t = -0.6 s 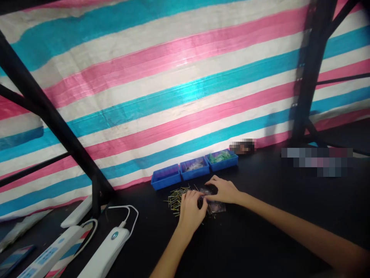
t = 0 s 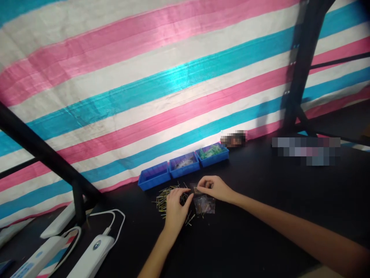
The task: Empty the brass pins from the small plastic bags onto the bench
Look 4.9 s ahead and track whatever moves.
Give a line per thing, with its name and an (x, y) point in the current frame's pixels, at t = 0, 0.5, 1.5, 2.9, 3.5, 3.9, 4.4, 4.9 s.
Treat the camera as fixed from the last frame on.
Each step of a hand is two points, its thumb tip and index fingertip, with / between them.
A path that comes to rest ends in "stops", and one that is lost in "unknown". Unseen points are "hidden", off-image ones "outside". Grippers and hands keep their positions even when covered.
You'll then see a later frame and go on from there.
small clear plastic bag: (196, 190) (194, 190) (193, 174) hidden hidden hidden hidden hidden
small clear plastic bag: (203, 204) (203, 204) (203, 204) (203, 204) (203, 204) (201, 201) (198, 193) (190, 189)
left hand: (191, 195)/(191, 192) (192, 194)/(192, 191) (187, 193)/(185, 182) (191, 198)/(193, 191) (184, 194)/(187, 189) (184, 193)/(187, 191) (190, 193)/(189, 190) (188, 193)/(186, 193)
right hand: (198, 189)/(199, 190) (196, 191)/(197, 190) (194, 174)/(194, 172) (189, 175)/(187, 163) (203, 205)/(199, 193) (204, 208)/(200, 197) (195, 190)/(197, 188) (190, 189)/(188, 186)

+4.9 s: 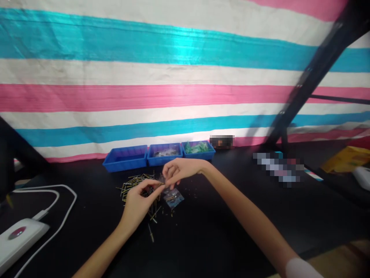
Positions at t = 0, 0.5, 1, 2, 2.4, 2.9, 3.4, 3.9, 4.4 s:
small clear plastic bag: (166, 184) (163, 183) (152, 176) hidden hidden hidden hidden hidden hidden
small clear plastic bag: (174, 198) (174, 198) (174, 198) (170, 201) (169, 192) (156, 180) (161, 162) hidden hidden
pile of brass pins: (139, 192) (139, 192) (139, 192) (139, 192) (139, 192) (139, 192) (139, 192) (145, 198) (154, 196)
left hand: (163, 188)/(160, 187) (158, 186)/(158, 184) (152, 180)/(155, 176) (154, 182)/(158, 182) (155, 181)/(156, 178) (157, 183)/(157, 182) (145, 172)/(147, 169) (141, 186)/(131, 179) (154, 189)/(150, 177)
right hand: (167, 186)/(166, 180) (165, 182)/(165, 185) (155, 176)/(153, 174) (177, 207)/(168, 190) (173, 194)/(173, 188) (162, 183)/(162, 183) (165, 158)/(165, 161) (150, 222)/(140, 181) (155, 212)/(149, 186)

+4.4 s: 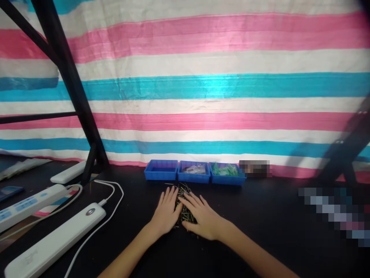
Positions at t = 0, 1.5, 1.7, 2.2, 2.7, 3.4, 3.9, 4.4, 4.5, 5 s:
pile of brass pins: (184, 208) (191, 210) (193, 209) (192, 212) (195, 214) (195, 211) (195, 211) (202, 215) (203, 215) (199, 211)
left hand: (182, 203)/(179, 190) (178, 268)/(191, 200) (195, 255)/(196, 202) (190, 200)/(189, 186) (193, 203)/(193, 189) (194, 222)/(195, 191) (192, 236)/(195, 194) (204, 219)/(204, 198) (206, 219)/(205, 198) (202, 206)/(203, 204)
right hand: (183, 225)/(179, 198) (200, 203)/(201, 187) (199, 205)/(198, 192) (202, 203)/(198, 193) (203, 204)/(199, 194) (203, 205)/(200, 197) (204, 203)/(209, 194) (208, 198)/(206, 197) stops

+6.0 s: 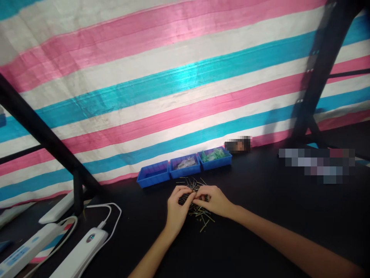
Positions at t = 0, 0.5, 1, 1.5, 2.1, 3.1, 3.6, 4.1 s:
left hand: (194, 194)/(194, 194) (197, 197)/(197, 197) (165, 179)/(165, 175) (147, 177)/(145, 173) (189, 197)/(187, 206) (194, 196)/(194, 195) stops
right hand: (195, 201)/(196, 202) (197, 190)/(198, 194) (195, 203)/(195, 205) (198, 239)/(197, 230) (202, 235)/(194, 224) (199, 197)/(194, 190) (197, 199)/(195, 199) (197, 192)/(196, 194)

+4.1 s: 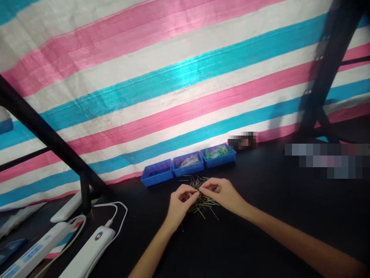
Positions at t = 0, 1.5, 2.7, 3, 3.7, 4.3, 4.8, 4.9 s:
left hand: (198, 195)/(198, 194) (178, 184)/(183, 186) (189, 195)/(187, 200) (189, 217)/(187, 205) (196, 203)/(194, 204) (193, 197)/(192, 198) (198, 196)/(197, 193) (198, 196)/(198, 192)
right hand: (201, 190)/(201, 192) (191, 265)/(176, 238) (199, 213)/(193, 204) (198, 209)/(195, 207) (200, 203)/(198, 204) (201, 202)/(196, 197) (200, 196)/(198, 196) (201, 196)/(197, 195)

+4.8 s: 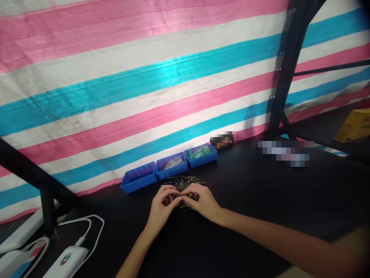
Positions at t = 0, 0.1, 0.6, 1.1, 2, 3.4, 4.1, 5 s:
left hand: (181, 198)/(180, 195) (181, 197)/(181, 194) (181, 201)/(183, 200) (175, 192)/(175, 193) (161, 187)/(163, 185) (177, 206)/(177, 194) (175, 201)/(176, 201) (174, 195)/(177, 197)
right hand: (183, 198)/(181, 197) (184, 197)/(180, 197) (182, 199)/(181, 192) (182, 199)/(183, 202) (182, 197)/(184, 200) (191, 205)/(191, 183) (189, 199)/(189, 195) (183, 198)/(181, 193)

